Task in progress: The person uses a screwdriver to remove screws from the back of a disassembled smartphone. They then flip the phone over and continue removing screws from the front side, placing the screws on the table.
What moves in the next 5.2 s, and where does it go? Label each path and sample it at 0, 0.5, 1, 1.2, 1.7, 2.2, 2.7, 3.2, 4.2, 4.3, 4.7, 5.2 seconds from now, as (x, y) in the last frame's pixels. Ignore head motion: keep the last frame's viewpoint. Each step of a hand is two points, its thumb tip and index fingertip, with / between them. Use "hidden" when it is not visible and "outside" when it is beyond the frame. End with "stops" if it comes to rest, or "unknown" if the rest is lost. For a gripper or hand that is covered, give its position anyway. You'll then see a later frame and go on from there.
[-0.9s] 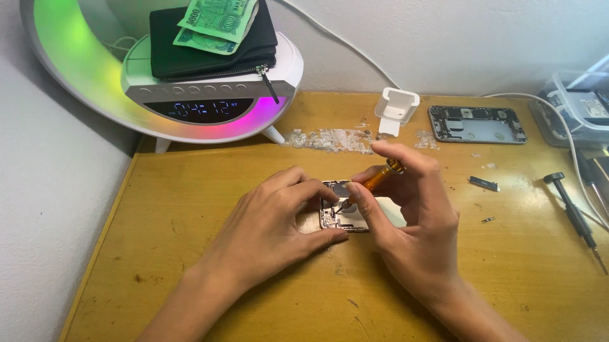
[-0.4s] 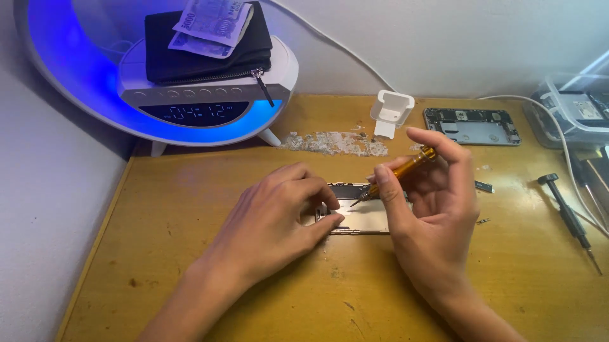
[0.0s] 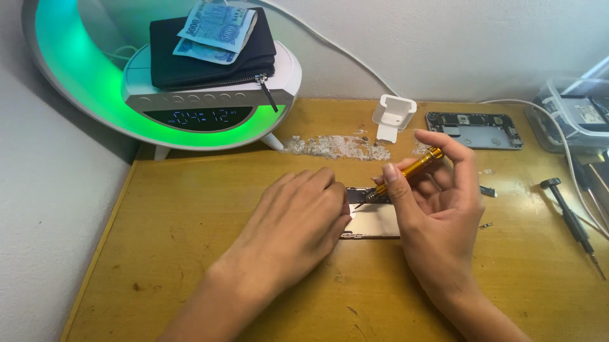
gold precision screwdriver: (402, 176) (400, 175) (398, 176) (397, 176) (389, 179) (384, 182) (371, 186) (368, 186) (339, 177) (341, 178) (343, 179) (346, 179)
left hand: (348, 214)/(333, 210) (315, 198)/(311, 208) (288, 213)/(283, 225) (288, 216)/(282, 225) (290, 217)/(289, 224) (277, 224)/(288, 230) (331, 223)/(319, 183) (340, 234)/(329, 190) (343, 234)/(332, 192) stops
right hand: (387, 170)/(418, 136) (384, 171)/(414, 136) (381, 174)/(409, 138) (381, 174)/(408, 138) (370, 183)/(402, 138) (365, 186)/(394, 148) (358, 191)/(382, 149) (354, 193)/(372, 158) (316, 175)/(327, 138) (317, 174)/(327, 139) (326, 184)/(337, 143) (326, 182)/(341, 142)

